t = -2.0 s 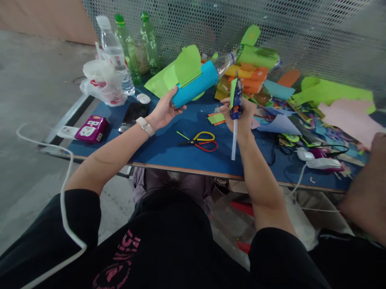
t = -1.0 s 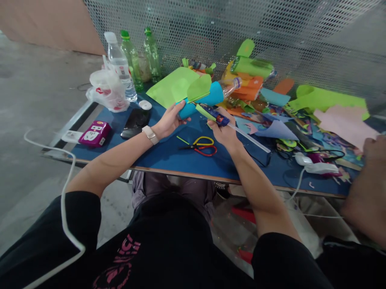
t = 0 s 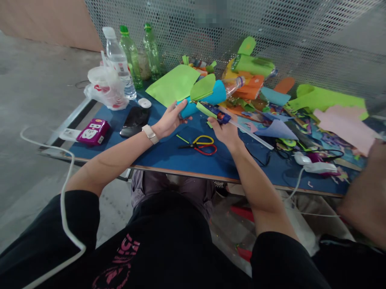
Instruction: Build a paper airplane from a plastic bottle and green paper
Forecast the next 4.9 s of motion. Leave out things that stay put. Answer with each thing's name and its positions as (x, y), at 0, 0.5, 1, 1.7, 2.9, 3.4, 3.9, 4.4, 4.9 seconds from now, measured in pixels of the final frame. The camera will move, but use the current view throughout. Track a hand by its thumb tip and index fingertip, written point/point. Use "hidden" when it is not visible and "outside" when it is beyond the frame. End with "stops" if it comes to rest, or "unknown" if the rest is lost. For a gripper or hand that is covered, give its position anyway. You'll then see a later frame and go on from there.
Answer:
blue hot glue gun: (217, 114) (219, 112) (218, 112) (223, 108) (227, 105) (230, 103) (225, 107) (221, 110) (221, 110)
right hand: (206, 120)/(213, 120) (210, 117)/(218, 120) (209, 117)/(217, 120) (214, 111)/(220, 119) (214, 106)/(215, 118) (222, 106)/(224, 120) unknown

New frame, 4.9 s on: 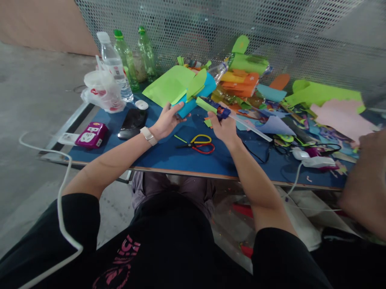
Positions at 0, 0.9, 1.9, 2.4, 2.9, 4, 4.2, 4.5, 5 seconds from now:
plastic bottle wrapped in blue paper with green wings: (197, 95) (197, 95) (196, 93) (194, 91) (190, 88) stops
blue hot glue gun: (217, 109) (223, 103) (225, 102) (231, 103) (232, 119) (226, 122) (224, 122) (242, 128) (242, 128)
left hand: (184, 99)/(182, 99) (186, 100)/(180, 102) (185, 98)/(181, 100) (183, 95)/(178, 97) (179, 92)/(173, 93) (181, 93)/(175, 95) (180, 92)/(176, 94) (181, 94)/(175, 94) (179, 93)/(177, 99)
right hand: (209, 112)/(216, 116) (208, 103)/(210, 114) (217, 104)/(214, 112) (205, 108)/(211, 109) (234, 128)/(230, 120) (228, 132)/(225, 123) (220, 123)/(221, 117) (185, 136)/(188, 133) (178, 135)/(176, 137)

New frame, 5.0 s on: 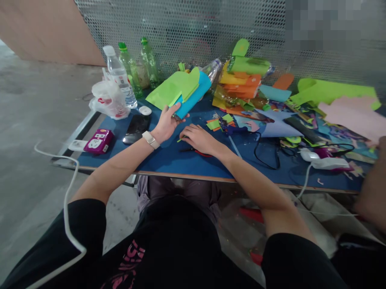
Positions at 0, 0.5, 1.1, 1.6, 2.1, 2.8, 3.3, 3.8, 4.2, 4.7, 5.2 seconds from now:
plastic bottle wrapped in blue paper with green wings: (194, 93) (203, 99) (205, 104) (205, 106) (205, 107) (206, 110) (204, 113) stops
thin green paper strip: (180, 140) (205, 112) (203, 112) (204, 113) (205, 114) hidden hidden hidden hidden hidden hidden
left hand: (181, 98)/(179, 105) (191, 107)/(186, 108) (193, 110)/(188, 107) (196, 112)/(188, 107) (195, 112)/(187, 106) (196, 115)/(189, 108) (196, 112)/(189, 104) (198, 123)/(193, 106) (196, 123)/(192, 108) (196, 122)/(191, 107) (196, 119)/(191, 108)
right hand: (181, 139)/(179, 141) (206, 115)/(202, 112) (209, 112)/(206, 109) (214, 111)/(211, 106) (212, 111)/(212, 104) (205, 117)/(213, 113) (204, 124)/(209, 119) (203, 124)/(202, 122) (205, 124)/(202, 121) (204, 125)/(204, 118) (205, 117)/(207, 104)

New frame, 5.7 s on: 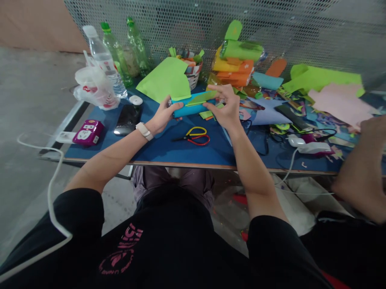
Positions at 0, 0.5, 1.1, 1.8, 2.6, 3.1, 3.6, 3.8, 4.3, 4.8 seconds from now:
plastic bottle wrapped in blue paper with green wings: (194, 104) (197, 109) (193, 111) (188, 113) (190, 105) (175, 92) (172, 99) (172, 102) (166, 110) (166, 110)
left hand: (185, 101)/(179, 100) (185, 103)/(180, 101) (188, 105)/(182, 103) (191, 107)/(186, 100) (185, 102)/(181, 97) (171, 97)/(162, 86) (167, 105)/(159, 93) (169, 109)/(160, 94) (154, 104)/(152, 93) (161, 91)/(161, 88)
right hand: (200, 101)/(202, 88) (202, 102)/(207, 81) (197, 107)/(201, 86) (187, 114)/(190, 95) (205, 103)/(207, 89) (212, 94)/(215, 92) (210, 100)/(212, 98) (206, 104)/(209, 100) (193, 115)/(193, 107) (184, 123)/(181, 110)

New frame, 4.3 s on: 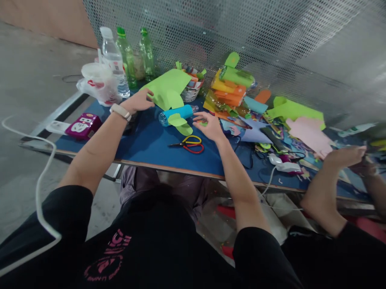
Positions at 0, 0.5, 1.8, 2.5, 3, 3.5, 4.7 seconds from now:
large green paper sheet: (168, 87) (168, 85) (153, 70) (125, 5) (188, 71) hidden (138, 156)
left hand: (155, 107)/(154, 97) (164, 97)/(164, 94) (152, 79)/(143, 72) (159, 89)/(152, 57) (185, 134)/(191, 116) (150, 180)/(147, 142) (132, 159)/(129, 146)
right hand: (191, 124)/(191, 116) (182, 130)/(181, 117) (177, 134)/(176, 122) (168, 113)/(169, 104) (185, 105)/(184, 110) (188, 132)/(193, 133) (192, 144)/(186, 142)

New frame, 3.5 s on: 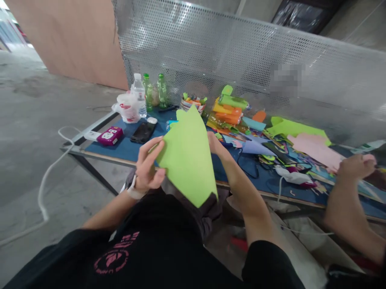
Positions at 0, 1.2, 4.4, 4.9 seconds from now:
large green paper sheet: (189, 157) (161, 147) (201, 131) (190, 121)
left hand: (161, 172)/(161, 140) (144, 163)/(142, 153) (195, 140)/(190, 129) unknown
right hand: (194, 143)/(198, 144) (197, 155)/(192, 153) unknown

